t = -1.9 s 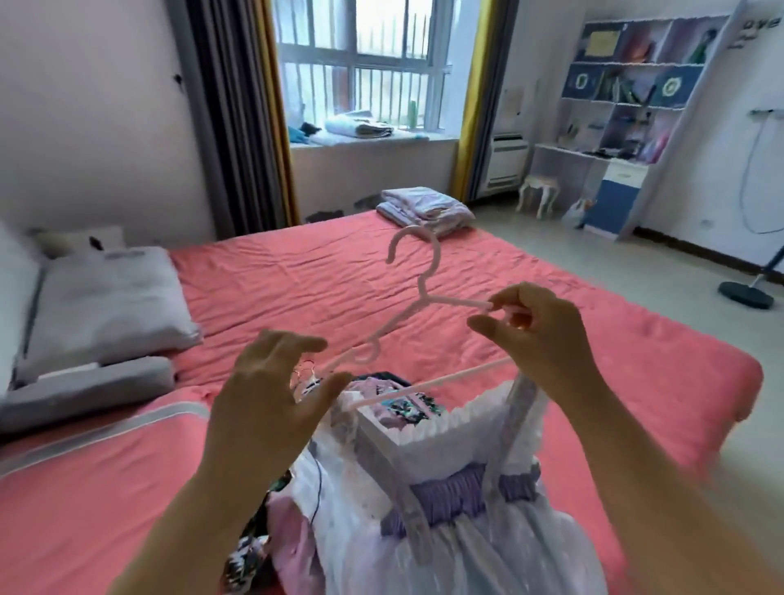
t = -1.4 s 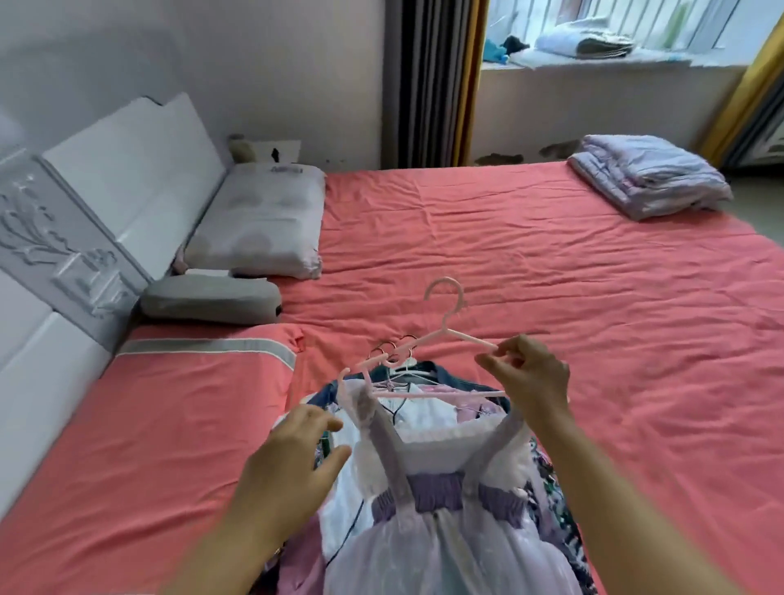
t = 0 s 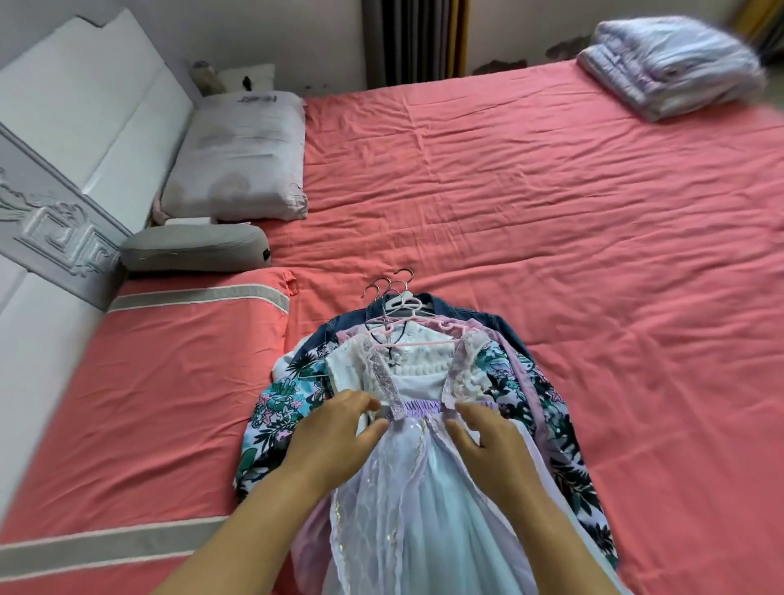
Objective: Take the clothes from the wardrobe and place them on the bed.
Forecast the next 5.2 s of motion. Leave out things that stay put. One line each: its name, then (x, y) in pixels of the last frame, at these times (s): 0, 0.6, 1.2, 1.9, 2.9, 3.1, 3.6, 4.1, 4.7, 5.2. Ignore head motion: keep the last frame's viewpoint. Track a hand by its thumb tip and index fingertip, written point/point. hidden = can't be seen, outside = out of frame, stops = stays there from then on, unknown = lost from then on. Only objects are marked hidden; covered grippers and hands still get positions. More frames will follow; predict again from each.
left hand: (390, 412)/(383, 400) outside unknown

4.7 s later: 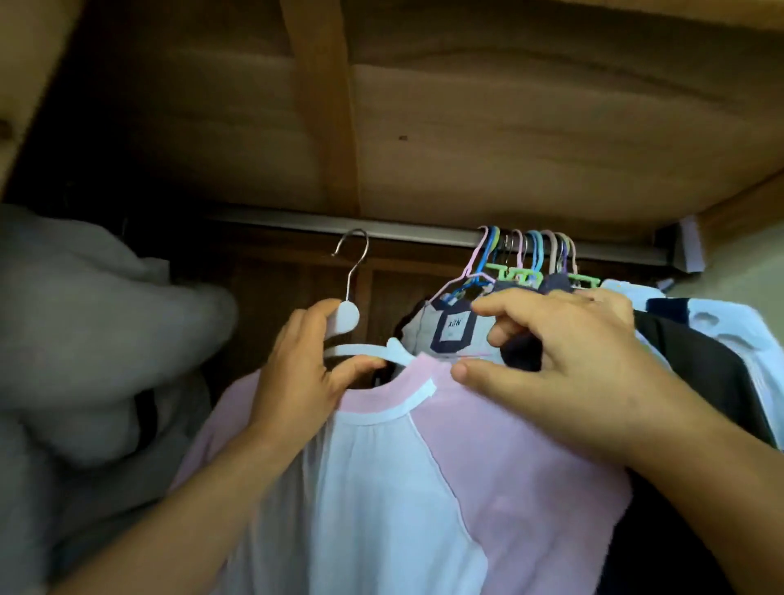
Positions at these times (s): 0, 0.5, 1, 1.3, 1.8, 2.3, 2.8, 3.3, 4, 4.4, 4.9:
white T-shirt with pink sleeves on white hanger: (410, 497) outside hidden hidden hidden hidden hidden hidden hidden hidden hidden
left hand: (377, 358)/(348, 305) outside unknown
right hand: (449, 353)/(455, 303) outside unknown

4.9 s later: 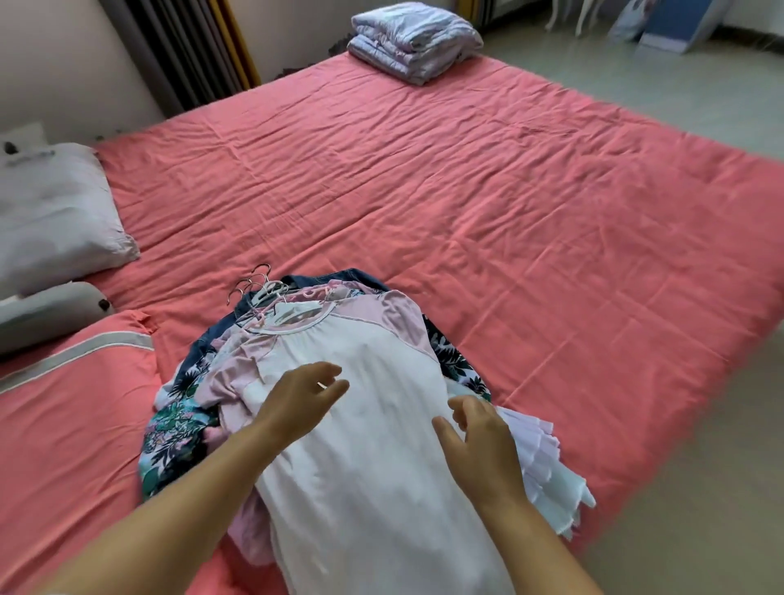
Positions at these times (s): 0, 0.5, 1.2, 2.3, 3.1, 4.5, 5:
left hand: (345, 382)/(341, 369) outside unknown
right hand: (439, 411)/(447, 396) outside unknown

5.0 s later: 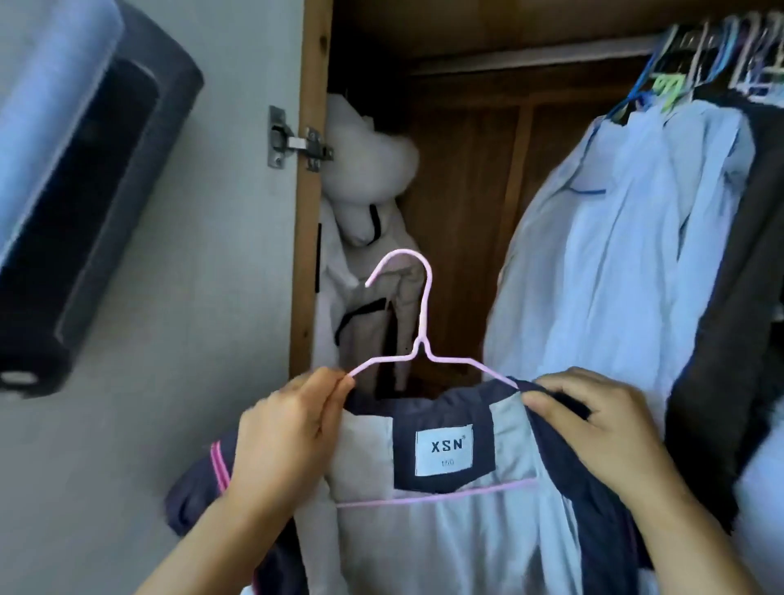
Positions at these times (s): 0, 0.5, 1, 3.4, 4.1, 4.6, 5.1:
navy and cream jacket on pink hanger: (435, 515) outside hidden hidden hidden hidden hidden
left hand: (347, 378)/(345, 393) outside unknown
right hand: (526, 392)/(528, 394) (126, 587)/(116, 578) unknown

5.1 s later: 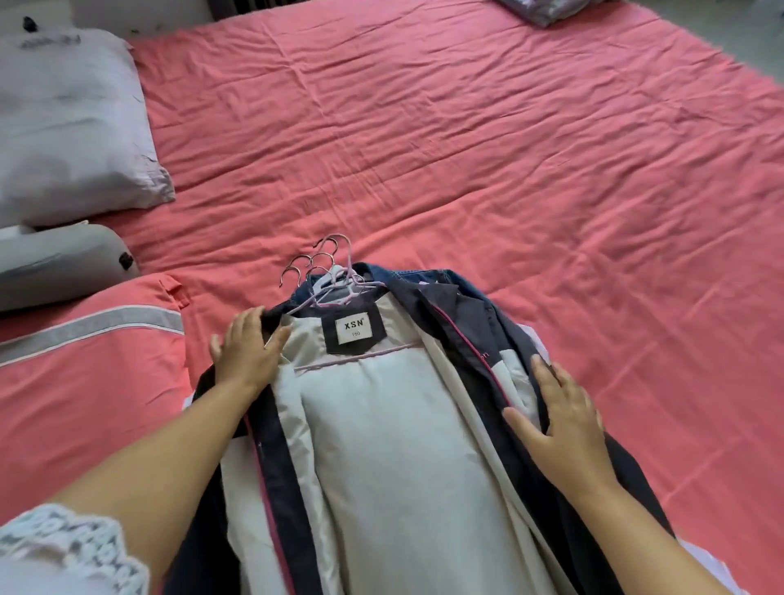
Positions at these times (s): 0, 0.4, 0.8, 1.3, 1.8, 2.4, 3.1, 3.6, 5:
navy and cream jacket on pink hanger: (398, 454) (403, 513) stops
left hand: (283, 326)/(262, 310) (353, 409)/(328, 385) (399, 484)/(384, 446) unknown
right hand: (508, 411)/(533, 356) (493, 476)/(505, 436) (585, 582)/(597, 523) unknown

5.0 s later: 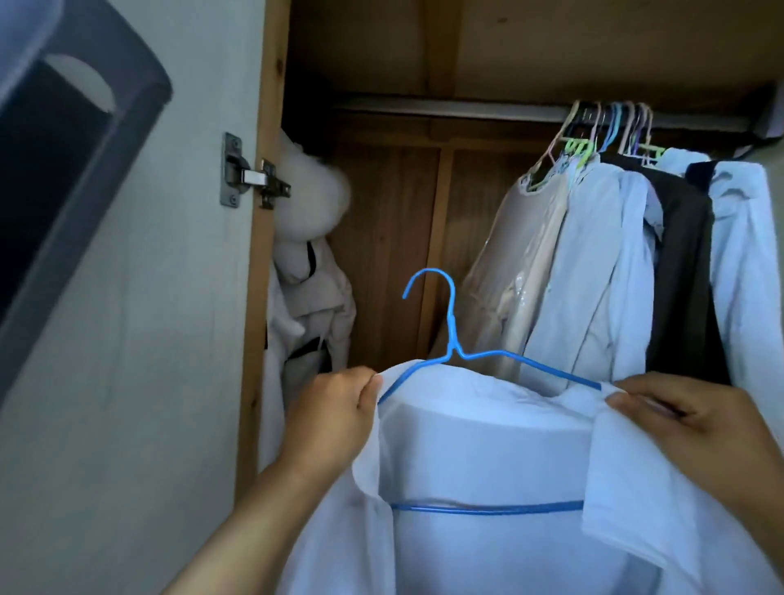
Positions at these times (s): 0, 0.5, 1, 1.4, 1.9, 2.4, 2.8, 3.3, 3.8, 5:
white collared shirt on blue hanger: (490, 497) outside outside hidden hidden hidden hidden hidden hidden hidden
left hand: (375, 363)/(364, 400) (352, 522)/(329, 517) unknown
right hand: (603, 381)/(600, 386) (590, 474)/(604, 489) unknown

